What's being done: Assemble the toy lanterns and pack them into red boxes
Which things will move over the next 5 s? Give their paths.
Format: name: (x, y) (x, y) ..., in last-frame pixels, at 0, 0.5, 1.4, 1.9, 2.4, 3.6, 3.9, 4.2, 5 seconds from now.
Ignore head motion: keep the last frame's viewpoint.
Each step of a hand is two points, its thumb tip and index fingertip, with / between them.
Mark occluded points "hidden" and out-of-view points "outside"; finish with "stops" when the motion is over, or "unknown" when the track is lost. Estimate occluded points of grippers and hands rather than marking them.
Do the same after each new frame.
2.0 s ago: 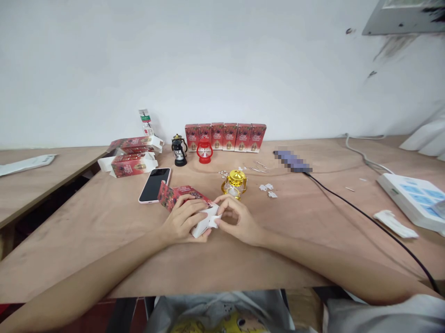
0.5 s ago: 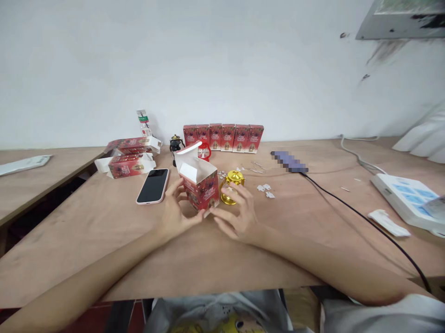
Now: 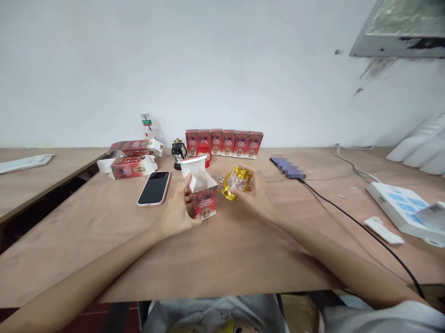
red cardboard lantern box: (203, 194) (203, 195) (202, 197) (200, 199) (199, 200) (204, 204) (206, 205) (203, 206) (204, 199)
gold toy lantern: (238, 182) (190, 181) (206, 164) (199, 174) (198, 175) (207, 193) hidden hidden hidden
right hand: (231, 189)/(240, 164) (188, 186)/(189, 135) (200, 171)/(205, 134) (201, 187)/(188, 161) (199, 183)/(189, 163) (216, 172)/(196, 164) (203, 188)/(191, 162) (203, 190)/(186, 182) (210, 202)/(193, 173)

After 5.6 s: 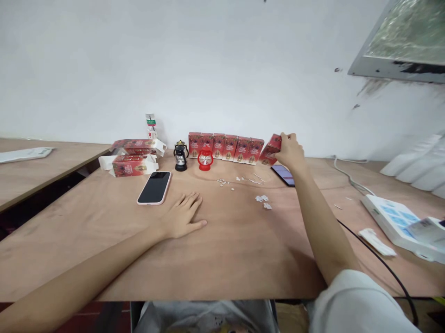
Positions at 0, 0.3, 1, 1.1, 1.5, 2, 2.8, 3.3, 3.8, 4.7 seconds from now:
red cardboard lantern box: (271, 150) (266, 155) (267, 152) (267, 152) (263, 150) (253, 149) stops
red toy lantern: (204, 159) (204, 159) (204, 159) (204, 159) (204, 159) (204, 159) (208, 162) (244, 167) stops
left hand: (207, 222)/(202, 199) (207, 222)/(202, 200) (206, 222)/(202, 200) (206, 222)/(202, 200) (206, 222)/(203, 201) (207, 223)/(203, 201) (212, 217)/(209, 197) (231, 193)/(219, 176) (236, 187)/(231, 177) (228, 181)/(229, 177)
right hand: (269, 156)/(276, 139) (267, 159)/(269, 145) (256, 159)/(267, 151) (255, 159)/(267, 151) (253, 162)/(264, 152) (244, 152)/(255, 141) (218, 159)/(213, 159) (233, 173)/(237, 172) stops

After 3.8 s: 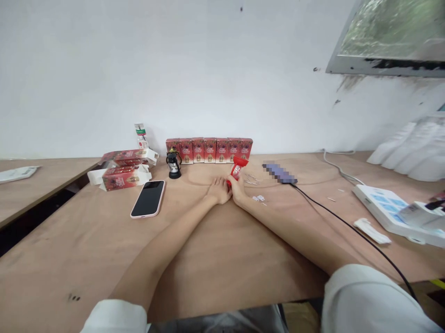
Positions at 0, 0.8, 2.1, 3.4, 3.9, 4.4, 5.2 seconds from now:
red toy lantern: (236, 170) (239, 170) (213, 193) (221, 179) (223, 176) stops
left hand: (233, 190)/(227, 180) (224, 185)/(225, 180) (209, 181)/(205, 186) (205, 166)/(204, 164) (222, 172)/(219, 173) (217, 178)/(215, 171) (224, 188)/(223, 165)
right hand: (227, 176)/(231, 178) (228, 176)/(231, 175) (213, 199)/(208, 184) (216, 186)/(217, 175) (222, 184)/(221, 173) (227, 184)/(225, 171) (218, 183)/(219, 174)

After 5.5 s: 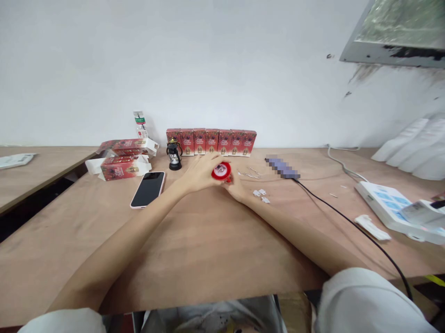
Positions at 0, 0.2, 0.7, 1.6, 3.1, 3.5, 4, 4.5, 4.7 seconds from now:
red toy lantern: (222, 172) (224, 172) (225, 174) (224, 182) stops
left hand: (227, 181)/(229, 166) (227, 178)/(226, 166) (201, 181)/(204, 183) (207, 170)/(206, 174) (203, 179)/(205, 183) (221, 173)/(218, 174) (224, 179)/(220, 181) (226, 181)/(220, 178) (229, 182)/(219, 176)

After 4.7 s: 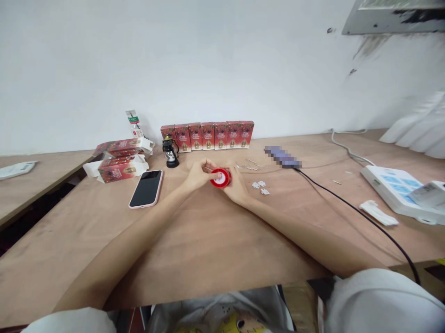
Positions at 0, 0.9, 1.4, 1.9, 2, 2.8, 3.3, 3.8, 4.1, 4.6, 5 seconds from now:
red toy lantern: (221, 178) (259, 157) (231, 160) (217, 176) (217, 178) stops
small white battery cover: hidden hidden (234, 193) (228, 187) (226, 186) (212, 172) (216, 176) (218, 177) (218, 177) (217, 176) (215, 178)
left hand: (225, 176)/(215, 171) (225, 191)/(229, 190) (237, 201)/(230, 197) (198, 186)/(201, 183) (192, 172)/(195, 169) (212, 172)/(213, 168) (215, 175)/(211, 178) (219, 181)/(218, 189) (218, 181)/(218, 188) (219, 178)/(211, 169) (221, 182)/(213, 175)
right hand: (217, 181)/(219, 171) (253, 162)/(261, 153) (223, 165)/(226, 154) (208, 185)/(214, 171) (208, 187)/(213, 172) (208, 189)/(213, 172) (208, 188)/(213, 172) stops

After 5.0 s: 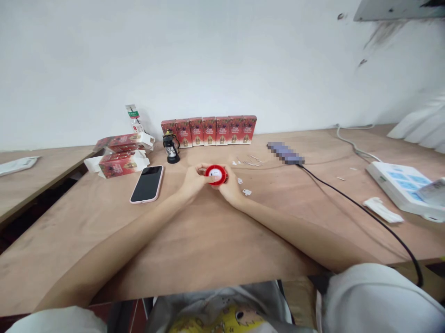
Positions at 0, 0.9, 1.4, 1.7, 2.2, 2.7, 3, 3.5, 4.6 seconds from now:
red toy lantern: (216, 175) (207, 171) (191, 181) (194, 180) (194, 177) (199, 176) stops
small white battery cover: (216, 174) (205, 170) (190, 181) (193, 184) hidden hidden hidden (200, 187) (203, 188)
left hand: (221, 178)/(214, 171) (206, 172)/(205, 165) (189, 180)/(189, 170) (193, 183)/(194, 172) (196, 188)/(200, 178) (198, 195)/(206, 191) (199, 195)/(206, 191) (203, 190)/(205, 180) (203, 189)/(207, 179)
right hand: (210, 181)/(214, 170) (226, 171)/(224, 157) (238, 164)/(236, 162) (236, 166)/(234, 166) (234, 167)/(234, 168) (235, 167)/(234, 169) (236, 167)/(232, 168) (237, 167)/(232, 167) (238, 169)/(229, 167)

